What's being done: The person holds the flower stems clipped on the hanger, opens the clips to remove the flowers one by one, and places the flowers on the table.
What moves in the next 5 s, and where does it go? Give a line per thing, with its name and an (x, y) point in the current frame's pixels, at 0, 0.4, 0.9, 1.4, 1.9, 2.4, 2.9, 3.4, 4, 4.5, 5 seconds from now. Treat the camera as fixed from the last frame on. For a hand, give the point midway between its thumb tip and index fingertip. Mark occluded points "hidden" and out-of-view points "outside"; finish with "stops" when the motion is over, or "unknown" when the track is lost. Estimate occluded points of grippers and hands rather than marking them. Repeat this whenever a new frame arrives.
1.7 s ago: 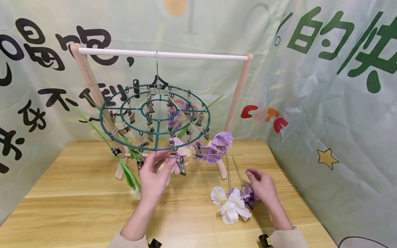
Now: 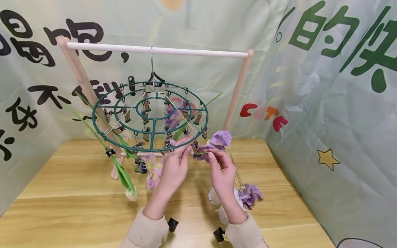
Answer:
pink iris flower: (186, 149) (189, 170) (195, 175) (192, 174) (192, 174) (191, 176) (192, 177) (195, 178) (208, 174) (226, 174) (215, 190)
left hand: (195, 142) (199, 145) (200, 149) (198, 149) (199, 149) (198, 149) (199, 150) (197, 149) (191, 145) (184, 143) (184, 143)
right hand: (212, 152) (216, 149) (217, 148) (213, 151) (213, 151) (212, 152) (212, 152) (213, 152) (232, 146) (245, 144) (226, 161)

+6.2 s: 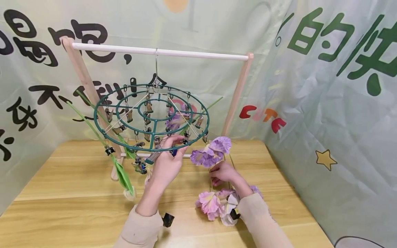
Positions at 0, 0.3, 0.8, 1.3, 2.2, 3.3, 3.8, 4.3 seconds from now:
purple iris flower: (211, 152) (211, 152) (211, 152) (211, 152) (223, 142) (219, 146) stops
left hand: (189, 142) (190, 142) (193, 144) (199, 146) (203, 134) (208, 137) (201, 142) (206, 136)
right hand: (213, 176) (212, 176) (217, 168) (237, 140) (222, 137) (211, 146) stops

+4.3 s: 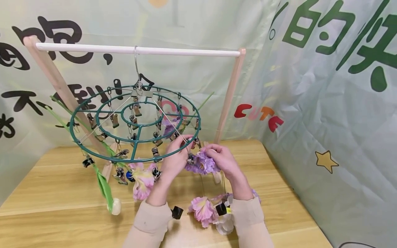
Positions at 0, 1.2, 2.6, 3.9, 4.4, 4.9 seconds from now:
purple iris flower: (203, 162) (207, 163) (206, 165) (208, 166) (208, 172) (207, 185)
left hand: (197, 139) (199, 145) (196, 148) (197, 149) (195, 147) (193, 145)
right hand: (206, 151) (204, 142) (208, 142) (207, 143) (203, 152) (203, 162)

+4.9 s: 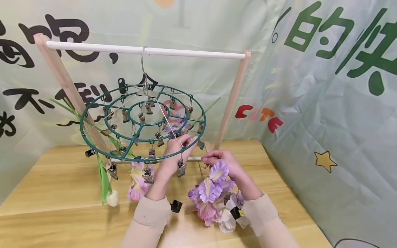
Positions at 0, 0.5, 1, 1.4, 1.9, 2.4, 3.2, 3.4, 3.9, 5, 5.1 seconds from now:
purple iris flower: (211, 183) (200, 199) (191, 207) (191, 210) (192, 210) (188, 212) stops
purple iris flower: (176, 126) (176, 126) (176, 126) (176, 126) (176, 126) (176, 126) (176, 126) (176, 133) (184, 140) (197, 150) (197, 151)
left hand: (197, 144) (194, 141) (193, 143) (193, 142) (193, 142) (196, 143) (198, 143) (200, 143) (199, 143) (204, 126) (204, 126)
right hand: (206, 161) (197, 179) (187, 182) (188, 190) (195, 192) (197, 179) (218, 135) (218, 132) (221, 131) stops

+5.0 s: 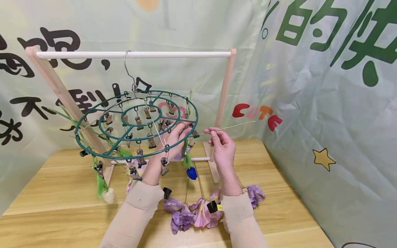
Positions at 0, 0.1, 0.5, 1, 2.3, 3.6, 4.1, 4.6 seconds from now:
purple iris flower: (181, 150) (181, 151) (179, 156) (178, 158) (176, 161) (163, 212) (167, 228) (164, 226)
left hand: (195, 126) (194, 127) (192, 128) (191, 130) (186, 131) unknown
right hand: (213, 131) (213, 131) (210, 131) (208, 133) (221, 137) (182, 173) (177, 193) (179, 191)

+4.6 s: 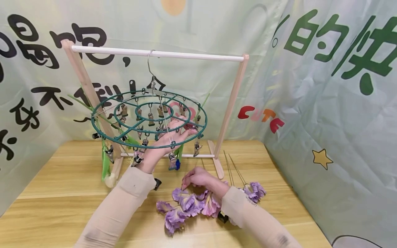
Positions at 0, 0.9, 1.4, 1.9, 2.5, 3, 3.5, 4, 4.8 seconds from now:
blue tulip: (179, 154) (179, 154) (179, 154) (176, 156) (172, 158) (178, 161) (177, 162) stops
right hand: (187, 184) (191, 168) (208, 149) (203, 141) (194, 132) (193, 130) (193, 133) (195, 134) (196, 134)

